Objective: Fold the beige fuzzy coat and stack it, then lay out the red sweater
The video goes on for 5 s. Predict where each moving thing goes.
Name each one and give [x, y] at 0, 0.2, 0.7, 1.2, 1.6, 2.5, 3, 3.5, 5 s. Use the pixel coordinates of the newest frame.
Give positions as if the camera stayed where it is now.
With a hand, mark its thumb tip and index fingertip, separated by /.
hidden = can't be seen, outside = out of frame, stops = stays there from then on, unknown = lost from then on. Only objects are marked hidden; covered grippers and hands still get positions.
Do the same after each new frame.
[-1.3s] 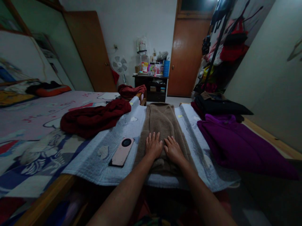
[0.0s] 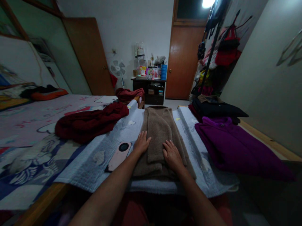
left hand: [150, 138]/[146, 132] [147, 142]/[144, 135] [145, 155]/[146, 145] [146, 148]/[149, 147] [158, 145]/[159, 138] [157, 152]/[161, 152] [157, 152]/[161, 152] [158, 152]/[161, 151] [158, 151]/[159, 144]
right hand: [164, 150]/[163, 144] [164, 150]/[163, 144] [164, 150]/[163, 144] [163, 151]/[163, 144] [164, 151]/[163, 144] [165, 151]/[163, 144] [164, 151]/[163, 144] [165, 151]/[163, 144] [170, 155]/[163, 147]

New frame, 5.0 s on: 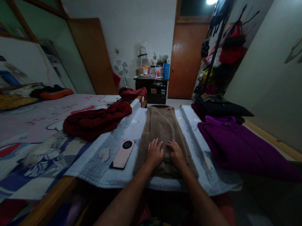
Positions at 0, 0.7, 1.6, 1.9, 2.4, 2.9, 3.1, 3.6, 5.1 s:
right hand: [173, 153]/[166, 145] [173, 153]/[166, 145] [168, 144]/[164, 140] [168, 145]/[164, 141] [170, 147]/[165, 143] [170, 149]/[165, 143] [171, 149]/[166, 143] [172, 152]/[166, 144] [168, 145]/[165, 140]

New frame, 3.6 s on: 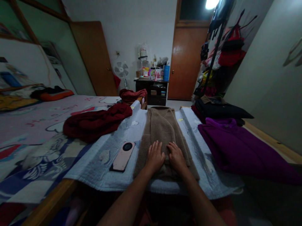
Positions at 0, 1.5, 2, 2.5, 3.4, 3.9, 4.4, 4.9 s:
right hand: [172, 154]/[167, 146] [168, 147]/[166, 142] [171, 152]/[167, 145] [171, 154]/[168, 145] [172, 150]/[168, 144] [169, 146]/[166, 140] [170, 148]/[167, 143] [170, 149]/[167, 144]

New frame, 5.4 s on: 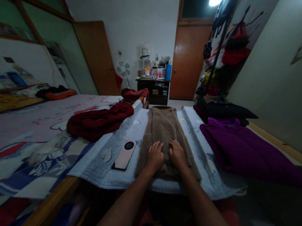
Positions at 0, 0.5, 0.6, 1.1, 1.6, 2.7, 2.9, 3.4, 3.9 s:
left hand: [160, 153]/[163, 144] [160, 152]/[162, 143] [160, 151]/[161, 142] [156, 148]/[155, 140] [155, 146]/[155, 140] [164, 146]/[164, 139] stops

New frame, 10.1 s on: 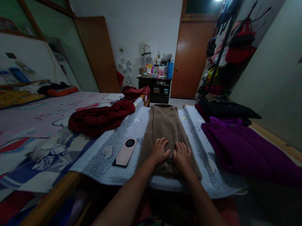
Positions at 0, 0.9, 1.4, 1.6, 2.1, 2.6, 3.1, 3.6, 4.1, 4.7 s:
right hand: [176, 151]/[176, 143] [176, 145]/[174, 139] [172, 145]/[171, 138] [171, 142]/[171, 136] [170, 138]/[172, 133] [173, 139]/[175, 132] [174, 146]/[176, 138] [177, 151]/[178, 143] [176, 144]/[174, 137] [173, 146]/[172, 140]

